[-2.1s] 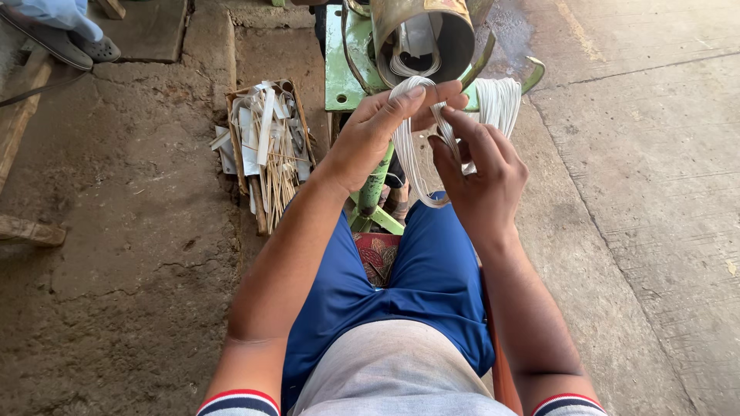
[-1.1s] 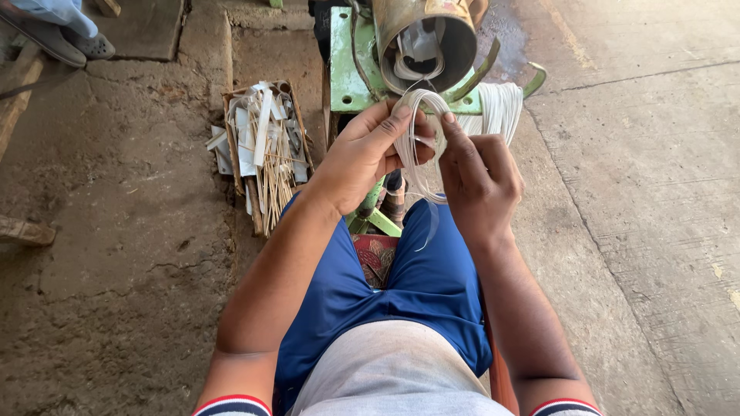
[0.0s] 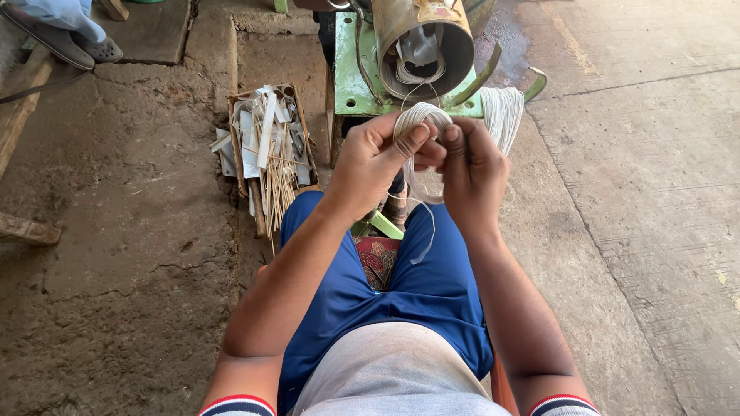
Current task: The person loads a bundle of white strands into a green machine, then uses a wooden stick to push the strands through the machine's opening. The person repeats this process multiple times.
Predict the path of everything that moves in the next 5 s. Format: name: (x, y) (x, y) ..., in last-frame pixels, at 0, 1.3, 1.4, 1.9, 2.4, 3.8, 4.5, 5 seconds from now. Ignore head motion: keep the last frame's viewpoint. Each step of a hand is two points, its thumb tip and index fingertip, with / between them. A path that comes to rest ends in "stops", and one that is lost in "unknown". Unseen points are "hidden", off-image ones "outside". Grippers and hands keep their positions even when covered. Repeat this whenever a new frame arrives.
coil of white wire strands: (423, 144) (427, 153) (427, 153) (426, 150) (423, 148) (425, 127) (421, 141) (427, 148)
left hand: (421, 132)/(435, 133) (425, 146)/(449, 118) (421, 149)/(444, 120) (409, 136)/(439, 115) (419, 140)/(441, 120) (411, 68)/(441, 100) (413, 92)/(437, 119) (414, 107)/(430, 135)
right hand: (450, 127)/(442, 128) (447, 148)/(451, 159) (451, 150)/(450, 165) (426, 196)/(444, 175) (411, 185)/(419, 182) (415, 152)/(441, 107) (446, 133)/(454, 102) (465, 122)/(465, 107)

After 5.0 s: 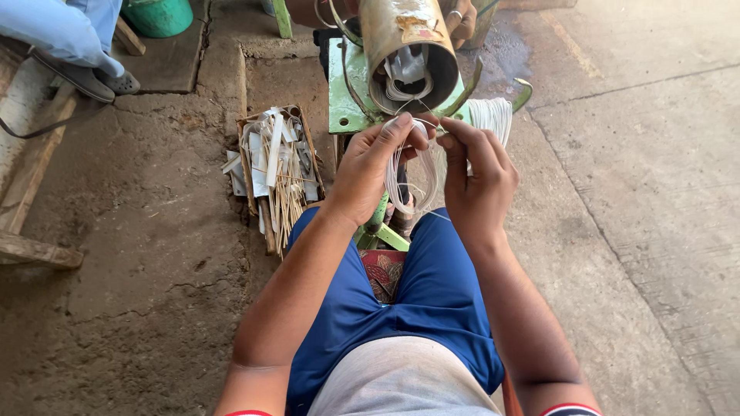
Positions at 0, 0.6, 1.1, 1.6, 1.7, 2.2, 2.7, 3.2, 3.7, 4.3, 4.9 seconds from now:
coil of white wire strands: (414, 162) (408, 158) (409, 154) (402, 143) (403, 143) (398, 139) (405, 139) stops
left hand: (397, 123)/(417, 148) (394, 120)/(429, 129) (400, 124)/(427, 131) (393, 106)/(418, 128) (395, 103)/(420, 124) (385, 90)/(411, 122) (398, 107)/(428, 100) (404, 100)/(430, 104) (405, 91)/(432, 96) (403, 75)/(432, 98) (409, 92)/(438, 93)
right hand: (449, 134)/(448, 120) (431, 148)/(436, 136) (437, 144)/(439, 136) (388, 181)/(432, 126) (388, 171)/(428, 120) (381, 172)/(414, 129) (416, 154)/(426, 121) (428, 148)/(423, 115) (430, 144)/(424, 106) (428, 139)/(422, 112) (429, 142)/(425, 105)

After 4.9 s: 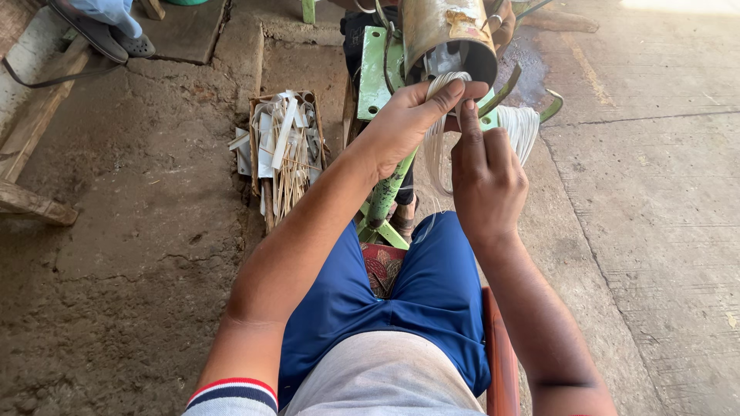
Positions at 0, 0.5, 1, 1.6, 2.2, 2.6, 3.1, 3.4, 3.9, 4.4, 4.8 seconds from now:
coil of white wire strands: (445, 129) (446, 125) (449, 124) (440, 121) (451, 106) (451, 87) (451, 79) (453, 84) (452, 80) (449, 79) (446, 70)
left hand: (457, 85)/(483, 91) (453, 90)/(479, 88) (454, 92)/(477, 85) (446, 99)/(455, 102) (420, 122)/(452, 83) (424, 118)/(446, 74) (422, 124)/(440, 70) (423, 125)/(439, 71) (433, 129)/(440, 74) (433, 132)/(438, 80) (426, 115)/(439, 73)
right hand: (465, 139)/(470, 101) (475, 136)/(475, 96) (476, 134)/(478, 95) (469, 131)/(473, 95) (474, 116)/(476, 77) (467, 95)/(474, 79) (470, 94)/(476, 76) (469, 88)/(473, 69) (469, 85)/(483, 75) (463, 84)/(480, 80) (468, 78)/(477, 79)

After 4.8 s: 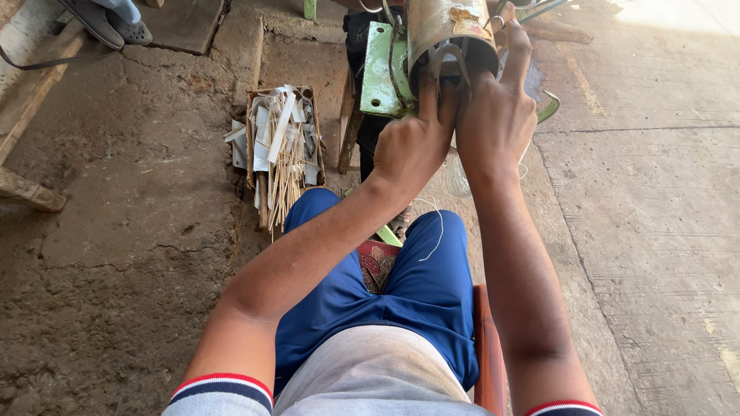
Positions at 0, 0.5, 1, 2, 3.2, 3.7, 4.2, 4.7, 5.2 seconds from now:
coil of white wire strands: (451, 76) (454, 72) (453, 81) (463, 79) (479, 81) stops
left hand: (429, 119)/(444, 78) (427, 118)/(426, 84) (423, 114)/(442, 76) (425, 105)/(422, 90) (434, 107)/(429, 97) (433, 111)/(430, 98) (437, 98)/(427, 89) (437, 109)/(432, 99) (438, 108)/(431, 92)
right hand: (473, 85)/(481, 86) (475, 77)/(483, 76) (469, 83)/(482, 79) (474, 86)/(492, 86) (495, 114)/(491, 59) (496, 110)/(483, 55) (496, 110)/(496, 55) (491, 110)/(490, 64) (507, 105)/(493, 56)

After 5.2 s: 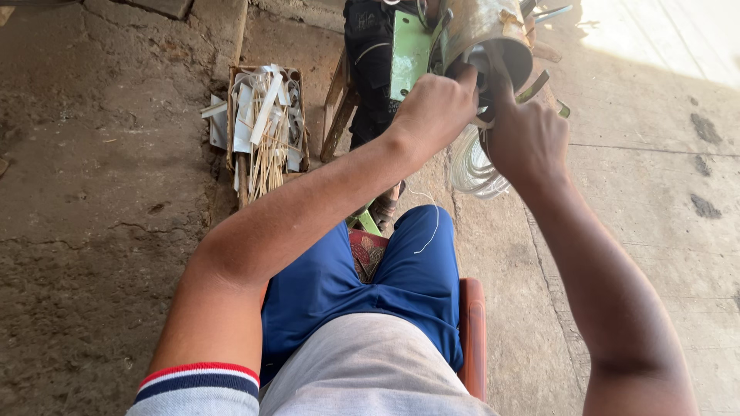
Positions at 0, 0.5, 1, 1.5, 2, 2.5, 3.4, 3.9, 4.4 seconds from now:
coil of white wire strands: (486, 79) (481, 80) (473, 80) (470, 76) (467, 78) (463, 81) (472, 80) (476, 76) (478, 77)
left hand: (442, 104)/(438, 88) (442, 103)/(440, 97) (437, 102)/(451, 71) (435, 104)/(440, 84) (427, 103)/(433, 79) (427, 106)/(433, 89) (438, 86)/(444, 84) (438, 90)/(441, 88) (439, 88)/(441, 89)
right hand: (508, 108)/(501, 60) (490, 116)/(518, 67) (489, 102)/(493, 92) (488, 110)/(497, 72) (491, 99)/(495, 90) (490, 107)/(490, 65) (484, 111)/(502, 69) (480, 118)/(493, 72) (480, 120)/(492, 67)

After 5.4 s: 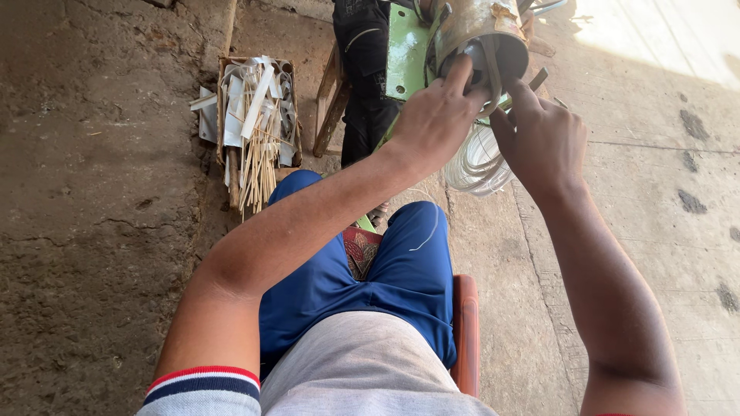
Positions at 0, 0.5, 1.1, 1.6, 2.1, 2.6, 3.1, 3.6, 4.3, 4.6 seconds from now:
coil of white wire strands: (486, 79) (482, 82) (479, 78) (478, 78) (473, 79) (476, 73) (472, 73) (471, 71) (473, 69) (476, 67)
left hand: (464, 111)/(469, 95) (443, 96)/(455, 74) (440, 93)/(442, 77) (437, 101)/(447, 75) (444, 97)/(441, 80) (444, 86)/(443, 70) (438, 92)/(434, 87) (437, 95)/(430, 89) (443, 94)/(443, 82) (444, 92)/(439, 82)
right hand: (493, 114)/(511, 86) (480, 116)/(491, 67) (492, 114)/(497, 66) (482, 112)/(510, 75) (481, 112)/(494, 78) (502, 93)/(506, 96) (482, 107)/(484, 71) (478, 108)/(485, 88) (494, 102)/(480, 91) (499, 102)/(497, 84)

